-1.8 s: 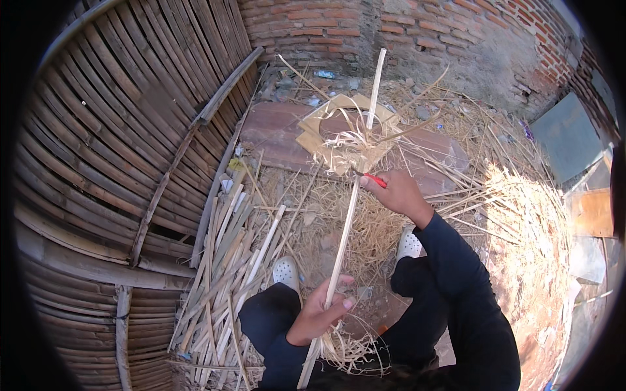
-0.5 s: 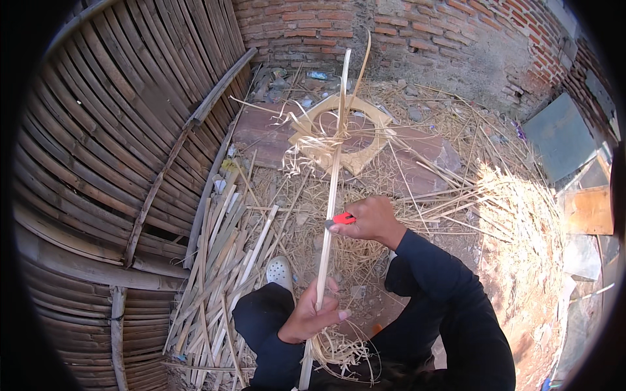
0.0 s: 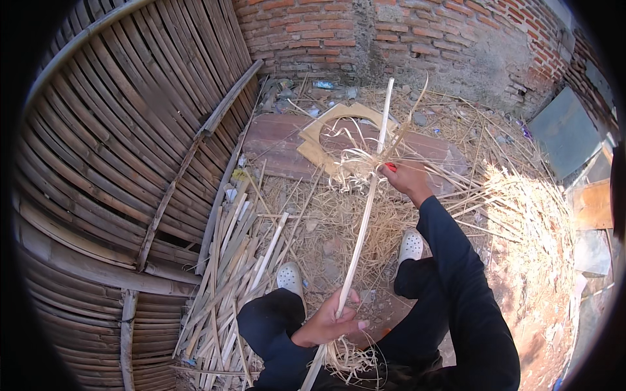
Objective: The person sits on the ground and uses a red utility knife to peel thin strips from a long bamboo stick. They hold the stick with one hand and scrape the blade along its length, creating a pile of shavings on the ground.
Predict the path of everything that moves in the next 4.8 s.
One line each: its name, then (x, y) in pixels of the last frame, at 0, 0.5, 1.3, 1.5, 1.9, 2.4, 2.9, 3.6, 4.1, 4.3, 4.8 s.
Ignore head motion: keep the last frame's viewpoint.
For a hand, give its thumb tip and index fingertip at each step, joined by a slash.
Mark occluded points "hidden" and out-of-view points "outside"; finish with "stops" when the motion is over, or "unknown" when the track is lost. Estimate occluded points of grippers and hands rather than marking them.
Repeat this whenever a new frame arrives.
long bamboo stick with curled shavings: (359, 244) (350, 233) (349, 227) (347, 234) (337, 238) (328, 237) (336, 248) (333, 234) (326, 232) (330, 232) (340, 245)
red utility knife: (390, 167) (362, 226) (366, 219) (361, 235) (350, 242) (347, 225) (355, 225) (353, 213) (340, 241) (353, 197) (359, 191)
left hand: (363, 323)/(358, 301) (353, 296)/(353, 289) (360, 245)/(356, 250) (361, 256)/(353, 256) (347, 267)/(344, 265) (338, 276)/(336, 275) (342, 287)/(339, 287) (340, 264)/(340, 265) (334, 268)/(331, 264) (336, 274)/(333, 275) (344, 285)/(337, 284)
right hand: (376, 167)/(393, 176) (344, 229)/(348, 232) (354, 230)/(363, 225) (350, 244)/(364, 236) (340, 246)/(357, 238) (335, 241)/(354, 231) (347, 219)/(366, 211) (357, 204)/(362, 225) (329, 250)/(348, 236) (338, 213)/(357, 205) (347, 199)/(368, 197)

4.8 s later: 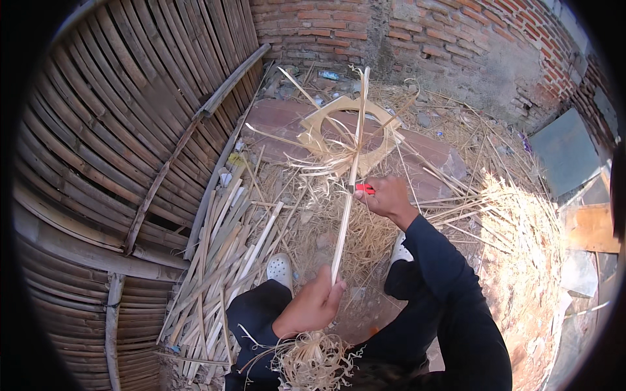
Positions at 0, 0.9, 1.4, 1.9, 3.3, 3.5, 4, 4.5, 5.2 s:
long bamboo stick with curled shavings: (341, 242) (330, 227) (330, 231) (349, 243) (331, 227) (347, 248) (330, 235) (331, 237) (348, 238)
red utility knife: (364, 188) (348, 235) (343, 238) (381, 160) (348, 230) (381, 182) (351, 216) (346, 211) hidden
left hand: (343, 284)/(336, 283) (337, 270)/(332, 268) (337, 280)/(329, 275) (351, 292)/(342, 286) (340, 283)/(332, 275) (345, 293)/(338, 286) (338, 286)/(329, 283) (339, 288)/(329, 285) (352, 286)/(347, 280)
right hand: (351, 195)/(371, 194) (334, 250)/(356, 236) (332, 243)/(354, 231) (364, 169)/(382, 174) (340, 228)/(360, 217) (361, 190)/(380, 197) (338, 229)/(361, 220) (332, 220)/(356, 216) (363, 166)/(371, 180)

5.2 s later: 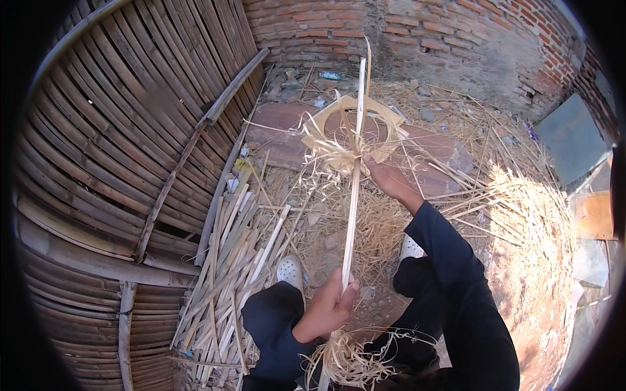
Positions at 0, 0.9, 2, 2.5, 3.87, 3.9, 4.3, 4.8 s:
long bamboo stick with curled shavings: (350, 239) (330, 239) (340, 243) (324, 242) (342, 240) (342, 238) (327, 238) (330, 238)
red utility knife: hidden (346, 217) (371, 178) (341, 234) (379, 184) (373, 183) (349, 235) (347, 211)
left hand: (357, 287)/(352, 281) (346, 287)/(341, 280) (349, 282)/(345, 276) (332, 275)/(333, 256) (340, 268)/(348, 257) (338, 268)/(347, 257) (327, 264)/(338, 255) (332, 271)/(339, 259)
right hand: (363, 166)/(373, 180) (336, 227)/(359, 216) (354, 180)/(371, 190) (329, 252)/(354, 236) (371, 158)/(385, 186) (366, 167)/(383, 193) (338, 247)/(366, 239) (334, 224)/(356, 219)

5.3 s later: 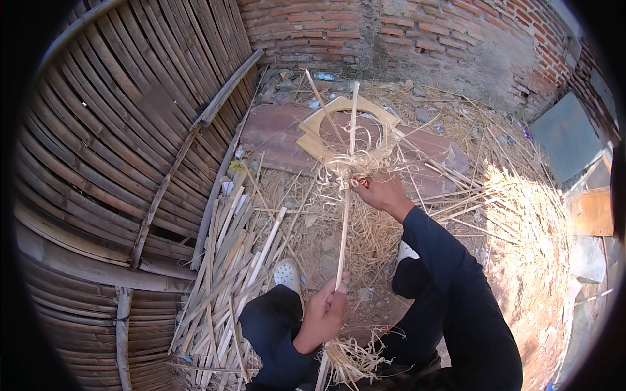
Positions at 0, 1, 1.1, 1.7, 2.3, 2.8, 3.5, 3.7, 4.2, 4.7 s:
long bamboo stick with curled shavings: (342, 249) (330, 239) (329, 237) (324, 242) (325, 242) (351, 248) (328, 236) (333, 236) (332, 246) (342, 250)
red utility knife: (363, 182) (344, 240) (343, 224) (339, 228) (338, 221) (372, 162) (344, 239) (347, 222) (347, 238) (367, 174)
left hand: (343, 289)/(346, 274) (329, 269)/(344, 268) (331, 270)/(345, 269) (334, 280)/(340, 274) (335, 286)/(340, 277) (356, 298)/(362, 287) (326, 271)/(331, 288) (331, 270)/(336, 288) (331, 277)/(334, 296) (341, 284)/(342, 302)
right hand: (347, 188)/(366, 195) (334, 247)/(353, 234) (335, 232)/(355, 225) (330, 234)/(355, 221) (328, 233)/(352, 217) (356, 170)/(372, 168) (335, 247)/(359, 237) (335, 239)/(358, 230) (336, 250)/(357, 238) (355, 180)/(376, 184)

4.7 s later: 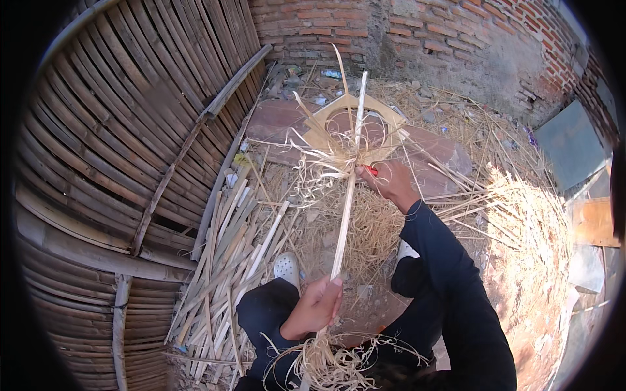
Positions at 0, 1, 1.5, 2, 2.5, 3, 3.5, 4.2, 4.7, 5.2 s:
long bamboo stick with curled shavings: (341, 244) (322, 243) (337, 250) (322, 239) (330, 240) (330, 239) (348, 247) (274, 193) (237, 192) (304, 207)
red utility knife: (370, 170) (337, 228) (361, 177) (340, 240) (344, 237) (344, 240) (375, 169) (394, 155) (417, 177) (386, 186)
left hand: (340, 278)/(340, 296) (334, 288)/(335, 278) (345, 297)/(345, 284) (331, 283)/(329, 259) (337, 287)/(334, 261) (336, 287)/(333, 261) (350, 296)/(350, 271) (285, 198)/(283, 181) (267, 166)/(267, 166) (329, 187)/(334, 188)
right hand: (357, 175)/(378, 180) (326, 235)/(341, 224) (346, 182)/(362, 181) (329, 245)/(350, 236) (331, 244)/(351, 234) (332, 255)/(354, 242) (356, 176)/(377, 182) (394, 158)/(392, 184) (403, 180)/(404, 197) (361, 178)/(362, 184)

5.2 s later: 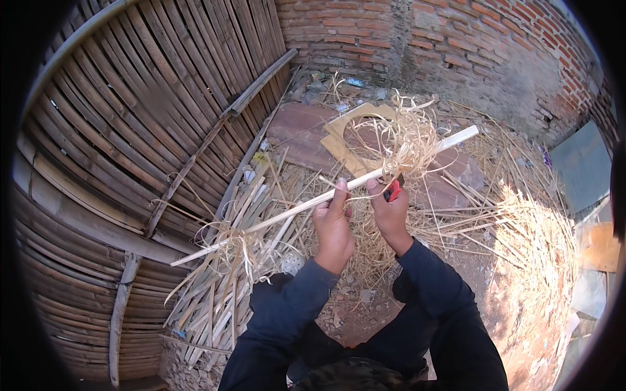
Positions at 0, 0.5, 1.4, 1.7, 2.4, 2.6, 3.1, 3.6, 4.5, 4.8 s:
long bamboo stick with curled shavings: (315, 202) (364, 199) (396, 197) (403, 180) (375, 123) (369, 160) (345, 188) (369, 213) (372, 174) (362, 190)
red utility knife: (393, 190) (442, 164) (473, 152) (481, 139) (402, 165) (383, 191) (356, 201) (402, 165) (381, 187) (383, 174)
left hand: (340, 186)/(344, 188) (348, 216)/(333, 194) (317, 303)/(305, 261) (370, 228)/(371, 197) (354, 174)/(351, 163) (347, 210)/(346, 195) (336, 241)/(335, 227) (352, 255)/(354, 247) (359, 214)/(366, 212) (351, 228)/(357, 223)
right hand: (370, 180)/(371, 186) (429, 147)/(422, 158) (456, 135)/(447, 145) (475, 120)/(462, 132) (396, 171)/(395, 185) (375, 194)/(385, 197) (345, 212)/(368, 209) (394, 165)/(408, 175) (365, 196)/(383, 194) (370, 179)/(386, 183)

